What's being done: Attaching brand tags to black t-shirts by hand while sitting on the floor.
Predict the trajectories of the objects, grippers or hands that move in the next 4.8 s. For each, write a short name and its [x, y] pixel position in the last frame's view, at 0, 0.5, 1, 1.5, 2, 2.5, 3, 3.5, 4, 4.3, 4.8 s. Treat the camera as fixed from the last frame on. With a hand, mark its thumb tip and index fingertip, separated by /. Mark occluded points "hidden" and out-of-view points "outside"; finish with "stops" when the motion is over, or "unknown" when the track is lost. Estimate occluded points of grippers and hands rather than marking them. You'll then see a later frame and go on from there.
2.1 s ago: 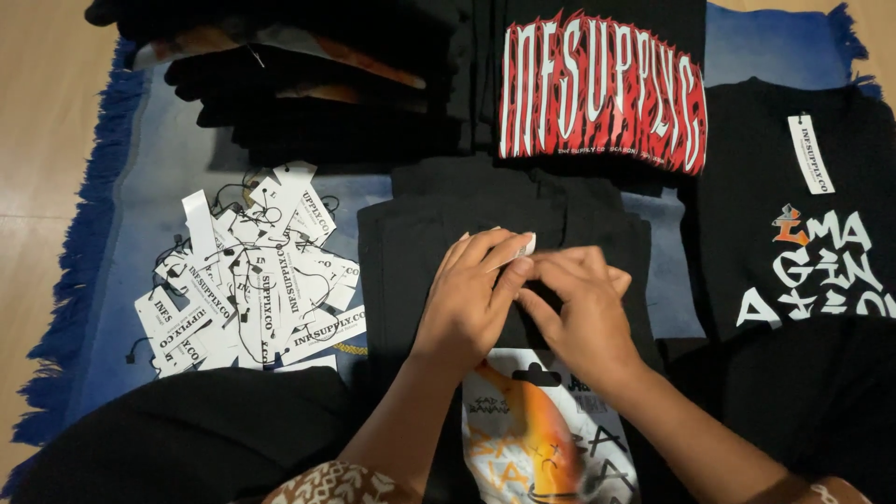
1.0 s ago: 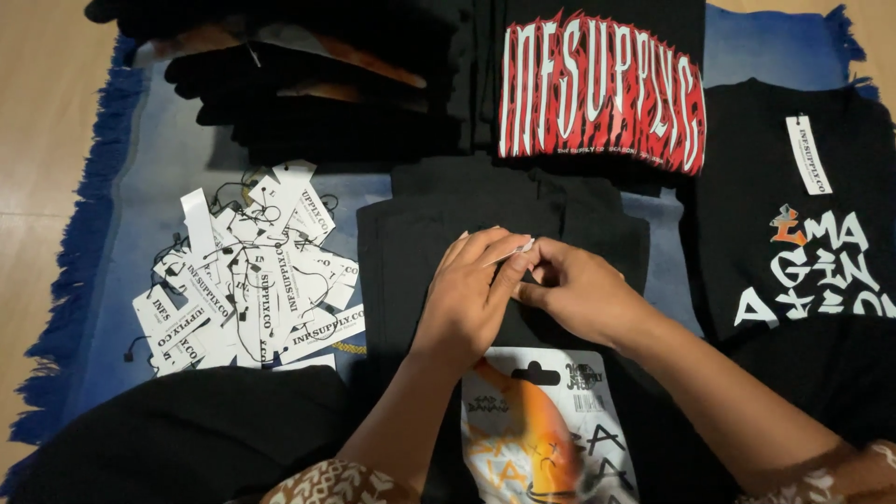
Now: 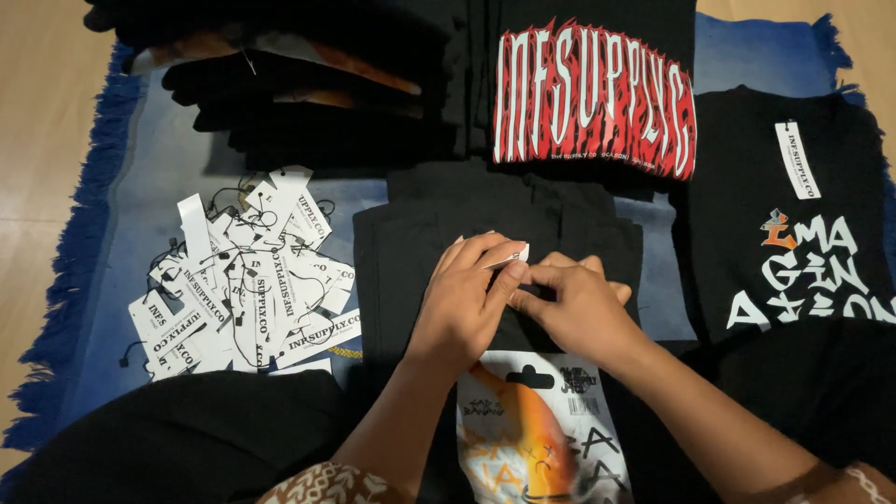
white brand hang tag: [517, 255] [520, 262] [524, 283] [521, 282] [521, 282] [515, 285] stops
left hand: [523, 268]/[525, 247] [531, 278]/[524, 249] [534, 290]/[523, 243] [490, 257]/[485, 222] [497, 266]/[486, 216] [540, 311]/[515, 253] [533, 296]/[521, 247] [517, 219]/[501, 190] [516, 230]/[517, 203] [521, 216]/[517, 216] [506, 208]/[511, 205]
right hand: [509, 299]/[521, 300] [520, 305]/[533, 278] [535, 303]/[573, 204] [566, 270]/[571, 214] [550, 273]/[550, 220] [548, 276]/[543, 230] [549, 276]/[547, 229] [551, 234]/[547, 189] [530, 234]/[548, 223] [555, 219]/[555, 213] [561, 214]/[561, 206]

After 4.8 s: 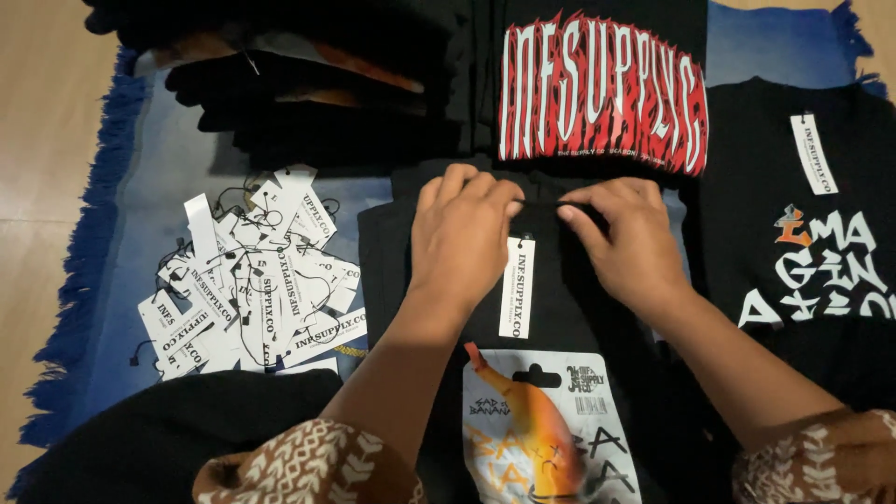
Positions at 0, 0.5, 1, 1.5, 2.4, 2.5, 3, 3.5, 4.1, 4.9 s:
white brand hang tag: [517, 287] [517, 287] [522, 287] [509, 263] [526, 288] stops
left hand: [511, 207]/[517, 204] [503, 255]/[470, 204] [550, 352]/[519, 245] [523, 282]/[519, 243] [526, 286]/[530, 246] [511, 270]/[524, 230] [492, 253]/[457, 205] [501, 263]/[436, 219] [425, 266]/[419, 235] [422, 254]/[394, 245]
right hand: [568, 213]/[569, 204] [573, 264]/[582, 213] [562, 298]/[553, 254] [573, 310]/[528, 253] [588, 278]/[574, 241] [576, 268]/[574, 223] [551, 264]/[572, 206] [569, 275]/[615, 233] [615, 286]/[656, 248] [617, 280]/[642, 258]

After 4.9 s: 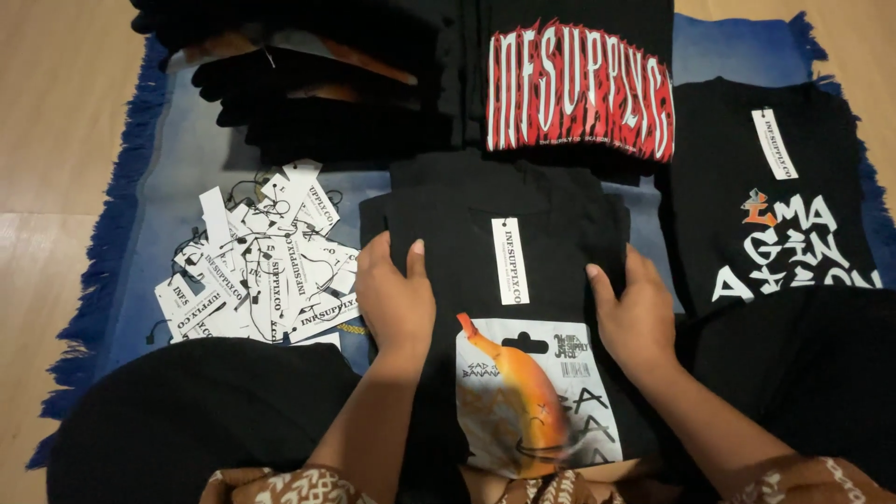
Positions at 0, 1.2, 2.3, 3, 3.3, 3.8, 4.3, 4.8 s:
white brand hang tag: [510, 260] [510, 260] [510, 260] [510, 260] [510, 260] [510, 260] [510, 260] [504, 220]
left hand: [416, 245]/[390, 238] [429, 225]/[410, 221] [428, 236]/[401, 215] [419, 222]/[402, 215] [417, 224]/[392, 239] [387, 236]/[344, 222] [526, 314]/[499, 211] [503, 239]/[499, 220]
right hand: [595, 267]/[617, 248] [574, 228]/[590, 224] [609, 230]/[600, 214] [596, 232]/[603, 223] [587, 255]/[610, 261] [621, 254]/[638, 215] [559, 284]/[525, 229] [550, 292]/[515, 229]

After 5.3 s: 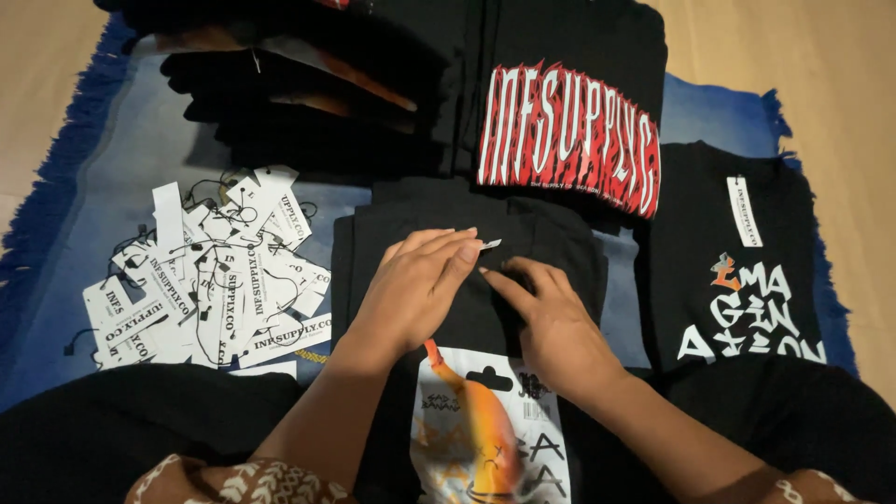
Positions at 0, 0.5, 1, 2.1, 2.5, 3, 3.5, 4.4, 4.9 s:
white brand hang tag: [489, 245] [487, 248] [495, 296] stops
left hand: [475, 246]/[479, 250] [483, 247]/[478, 252] [521, 345]/[481, 254] [407, 242]/[351, 215] [362, 255]/[343, 246] [385, 226]/[348, 232] [406, 205]/[362, 180] [468, 225]/[453, 205] [458, 221]/[455, 221]
right hand: [534, 331]/[487, 276] [487, 300]/[497, 295] [529, 297]/[540, 271] [532, 321]/[562, 274] [551, 319]/[598, 281] [561, 287]/[588, 274] [543, 258]/[576, 222] [515, 243]/[516, 213] [503, 231]/[501, 226]

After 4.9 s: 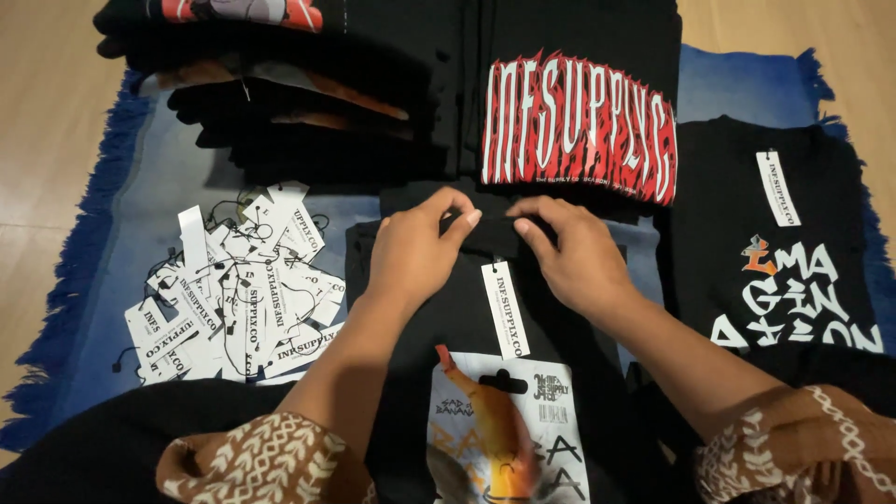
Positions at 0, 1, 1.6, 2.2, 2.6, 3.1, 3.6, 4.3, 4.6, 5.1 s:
black t-shirt with banana print: [497, 361] [498, 354] [499, 340] stops
white brand hang tag: [505, 309] [505, 309] [505, 309] [505, 309] [505, 309] [505, 309] [505, 309] [505, 309] [505, 309] [503, 290]
left hand: [472, 222]/[470, 221] [407, 244]/[385, 245] [394, 260]/[369, 269] [404, 270]/[362, 266] [395, 283]/[365, 267] [410, 303]/[373, 240] [444, 301]/[370, 229] [481, 308]/[419, 230] [517, 349]/[497, 267] [520, 326]/[511, 263]
right hand: [518, 228]/[516, 222] [573, 279]/[577, 234] [580, 284]/[609, 284] [568, 318]/[626, 278] [614, 307]/[623, 276] [604, 319]/[581, 282] [560, 337]/[583, 278] [609, 322]/[580, 284] [607, 324]/[581, 287] [579, 328]/[550, 261]

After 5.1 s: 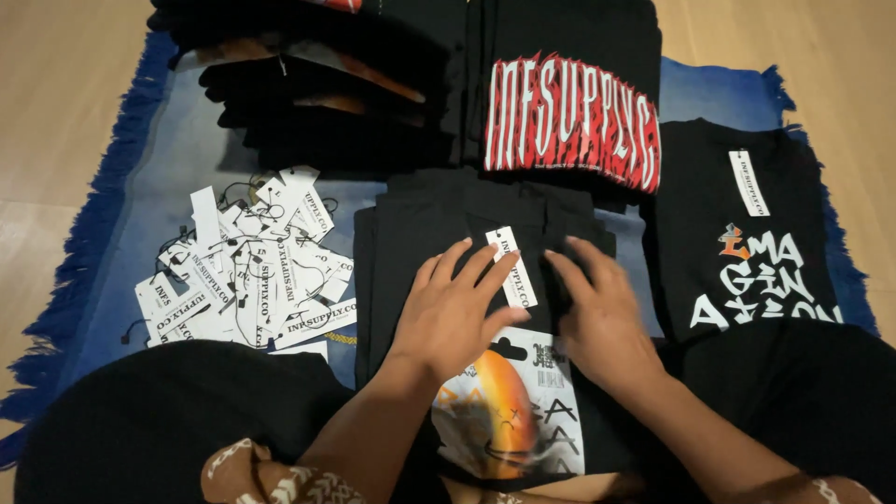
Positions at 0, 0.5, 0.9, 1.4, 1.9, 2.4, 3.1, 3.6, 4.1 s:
white brand hang tag: [512, 267] [500, 244] [501, 237] [503, 242] [510, 258] [511, 266] stops
left hand: [521, 311]/[512, 253] [493, 258]/[494, 249] [477, 251]/[491, 242] [492, 260]/[494, 242] [509, 289]/[499, 256] [473, 271]/[451, 224] [410, 256]/[382, 250] [408, 237]/[380, 229] [411, 244]/[386, 238]
right hand: [574, 317]/[549, 253] [544, 315]/[523, 246] [542, 310]/[518, 244] [541, 312]/[519, 251] [566, 304]/[539, 250] [550, 278]/[549, 229] [591, 272]/[614, 250] [580, 234]/[612, 215] [579, 250]/[586, 237]

